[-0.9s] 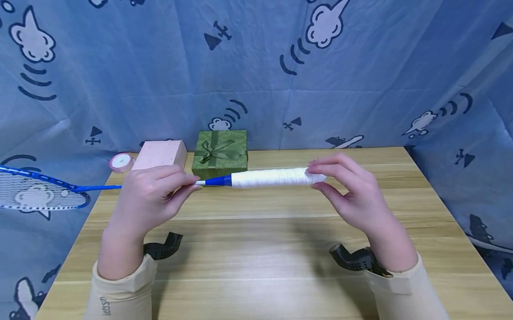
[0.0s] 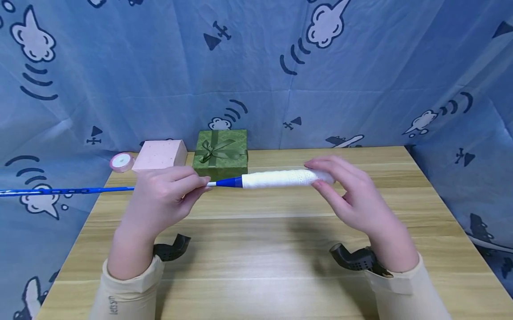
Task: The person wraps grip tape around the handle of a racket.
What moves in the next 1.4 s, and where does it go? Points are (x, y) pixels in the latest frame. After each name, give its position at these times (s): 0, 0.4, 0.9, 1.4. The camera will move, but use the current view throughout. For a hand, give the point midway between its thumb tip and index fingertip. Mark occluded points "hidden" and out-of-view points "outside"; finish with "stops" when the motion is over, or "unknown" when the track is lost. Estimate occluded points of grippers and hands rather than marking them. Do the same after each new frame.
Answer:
blue badminton racket with white grip: (115, 189) (125, 190) (133, 192) (152, 193)
left hand: (217, 185) (225, 189) (235, 188) (229, 194)
right hand: (316, 175) (303, 185) (304, 185) (314, 188)

